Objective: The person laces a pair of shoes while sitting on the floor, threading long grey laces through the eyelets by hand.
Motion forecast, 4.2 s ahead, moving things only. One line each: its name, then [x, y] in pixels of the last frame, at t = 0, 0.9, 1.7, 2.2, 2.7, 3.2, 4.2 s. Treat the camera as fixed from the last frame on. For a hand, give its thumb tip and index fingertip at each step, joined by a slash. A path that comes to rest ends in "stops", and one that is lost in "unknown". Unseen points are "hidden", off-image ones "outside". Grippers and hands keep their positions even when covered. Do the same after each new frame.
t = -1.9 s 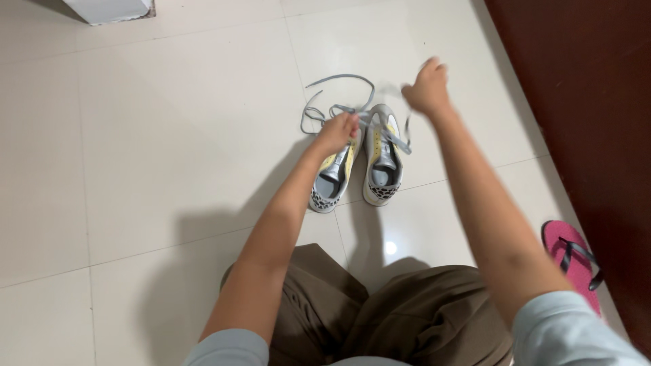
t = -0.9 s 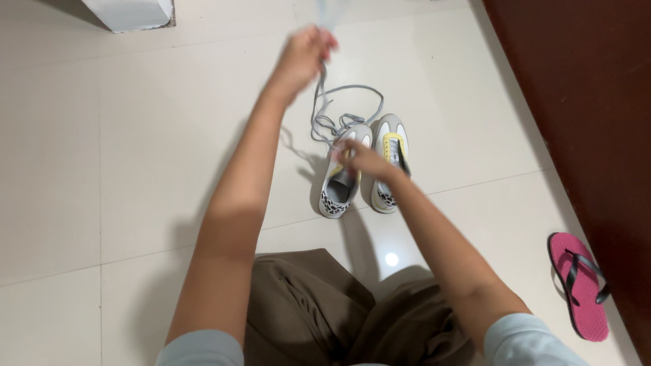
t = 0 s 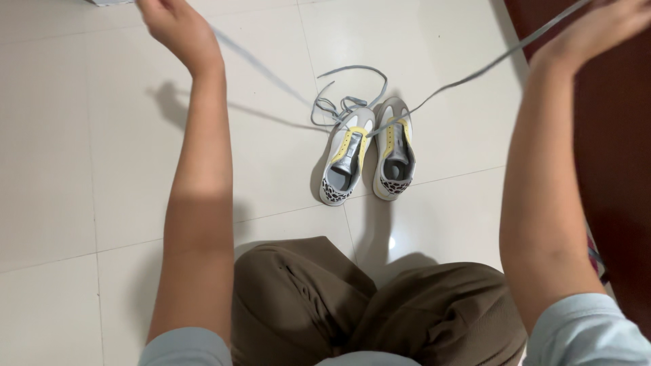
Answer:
long grey shoelace: [381, 127] [350, 129] [351, 134] [349, 140] [355, 131] [356, 133] [349, 119]
left hand: outside [343, 129]/[344, 126] [345, 131]/[344, 126] [343, 137]/[335, 140] [350, 138]/[344, 129] [346, 135]/[338, 131] [343, 100]/[344, 111]
right hand: outside/[588, 4] [354, 137]/[355, 130] [353, 139]/[355, 136] [352, 142]/[358, 143] [364, 132]/[367, 132] [366, 137]/[371, 137] [360, 98]/[345, 105]

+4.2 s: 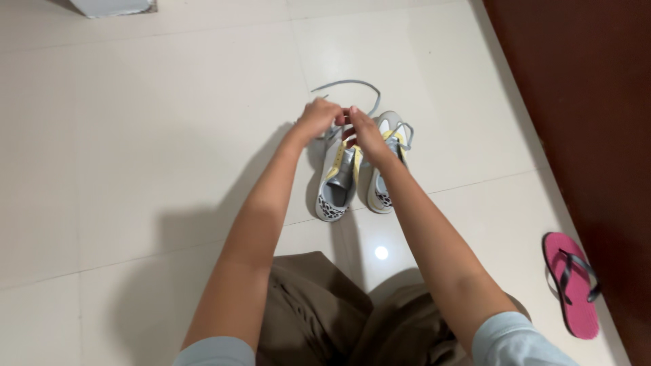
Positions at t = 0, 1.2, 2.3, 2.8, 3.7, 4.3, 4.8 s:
long grey shoelace: [344, 130] [273, 110] [348, 150] [347, 150] [352, 148] [386, 144] [371, 144]
right hand: [355, 109]/[340, 116] [370, 148]/[366, 148] [360, 156]/[359, 151] [359, 156]/[358, 152] [359, 150]/[360, 152] [475, 116]/[463, 118] [355, 149]/[363, 149]

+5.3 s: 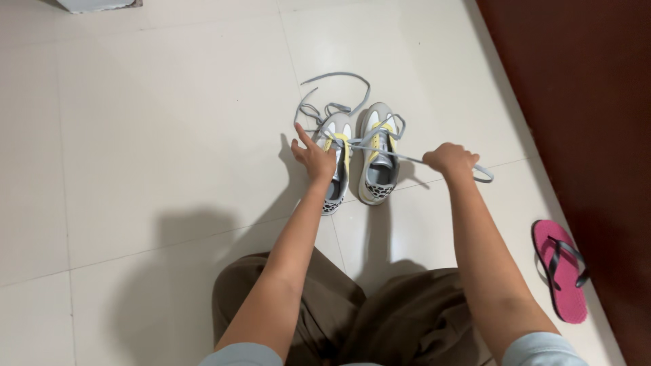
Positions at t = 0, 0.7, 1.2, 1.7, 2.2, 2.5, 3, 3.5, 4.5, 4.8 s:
long grey shoelace: [397, 155] [365, 144] [372, 145] [359, 144] [356, 147] [367, 150] [381, 98] [401, 115] [373, 152] [374, 154]
left hand: [332, 150]/[295, 125] [334, 154]/[304, 130] [332, 155]/[327, 133] [330, 155]/[336, 140] [335, 158]/[330, 143] [352, 136]/[353, 128] [342, 145]/[340, 149] [347, 148]/[344, 150] [330, 149]/[329, 150] [328, 148]/[328, 148]
right hand: [427, 157]/[437, 156] [358, 146]/[377, 144] [384, 151]/[397, 156] [364, 139]/[368, 136] [354, 142]/[361, 146] [353, 118]/[356, 129] outside/[483, 22] outside [340, 153]/[344, 150] [339, 153]/[344, 150]

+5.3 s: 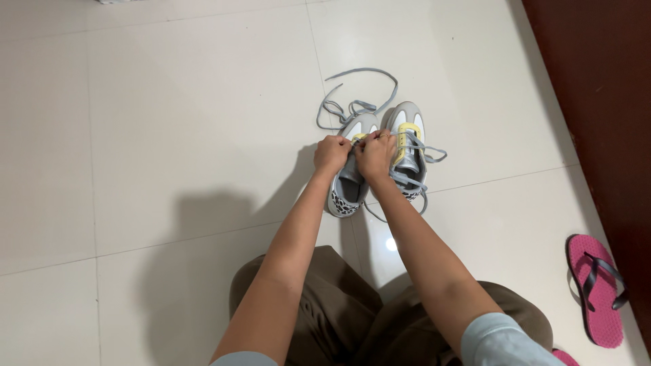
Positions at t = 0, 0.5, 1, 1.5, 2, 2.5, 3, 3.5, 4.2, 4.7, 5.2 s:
long grey shoelace: [393, 150] [392, 149] [391, 146] [366, 140] [339, 144] [364, 138] [340, 148] [352, 143] [357, 140] [339, 144] [358, 141]
left hand: [348, 144]/[348, 144] [353, 146]/[351, 145] [343, 138]/[338, 140] [332, 145]/[329, 149] [283, 161]/[275, 165] [346, 139]/[343, 140] [307, 162]/[306, 157] [345, 147]/[340, 153] [344, 141]/[337, 138] [302, 155]/[304, 162] [343, 144]/[341, 143]
right hand: [358, 148]/[362, 146] [359, 150]/[361, 148] [354, 151]/[371, 133] [352, 152]/[377, 131] [366, 150]/[387, 130] [366, 147]/[385, 130] [362, 149]/[377, 133] [362, 151]/[375, 142] [366, 150]/[381, 141] [374, 148]/[386, 136] [372, 145]/[381, 138]

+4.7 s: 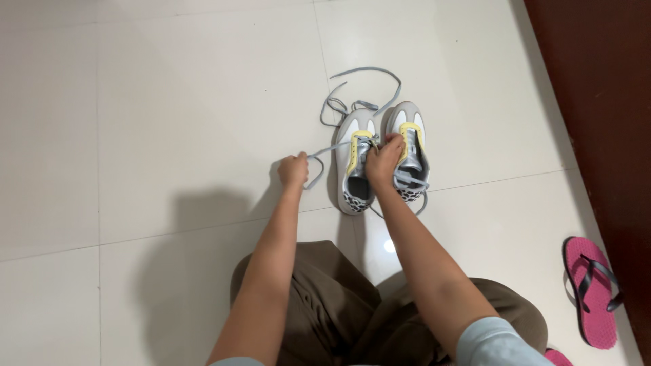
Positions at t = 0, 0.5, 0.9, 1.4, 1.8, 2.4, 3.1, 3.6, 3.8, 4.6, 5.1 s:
long grey shoelace: [341, 145] [360, 142] [359, 142] [356, 142] [356, 147] [355, 142] [355, 144] [352, 142] [351, 145] [357, 143] [359, 145]
left hand: [303, 155]/[305, 162] [345, 145]/[343, 144] [341, 145]/[339, 141] [348, 141]/[346, 141] [344, 144]/[343, 151] [345, 146]/[349, 140] [349, 145]/[343, 139] [343, 144]/[340, 140] [345, 148]/[343, 146] stops
right hand: [376, 150]/[388, 138] [373, 147]/[383, 139] [368, 149]/[370, 135] [358, 147]/[359, 140] [360, 147]/[363, 144] [363, 147]/[359, 141] [356, 147]/[358, 142] [352, 151]/[353, 145] [353, 150]/[357, 150] [371, 139]/[376, 147] [371, 145]/[373, 155]

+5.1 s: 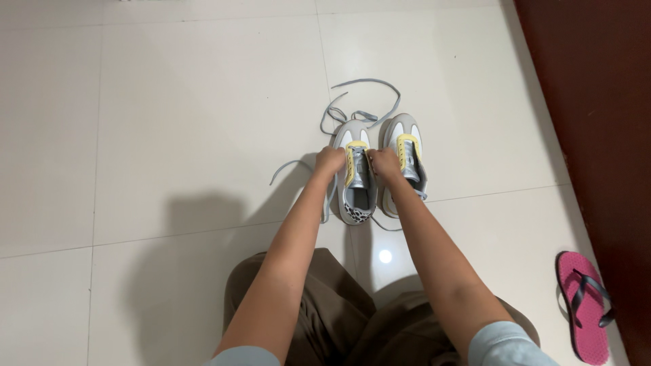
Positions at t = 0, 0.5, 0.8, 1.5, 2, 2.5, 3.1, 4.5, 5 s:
long grey shoelace: [357, 150] [358, 151] [360, 148] [406, 111] [405, 113] [401, 144] [361, 150] stops
left hand: [344, 149]/[338, 154] [343, 148]/[341, 159] [344, 139]/[346, 151] [394, 104]/[402, 110] [356, 130]/[357, 135] [260, 129]/[263, 135] [359, 160]/[348, 156] [355, 157]/[350, 152] [354, 148]/[348, 150]
right hand: [369, 151]/[371, 161] [374, 150]/[375, 156] [377, 138]/[376, 148] [431, 78]/[431, 97] [578, 24]/[570, 57] [633, 27]/[601, 39] [363, 154]/[365, 150] [358, 155]/[361, 152] [357, 154]/[360, 150]

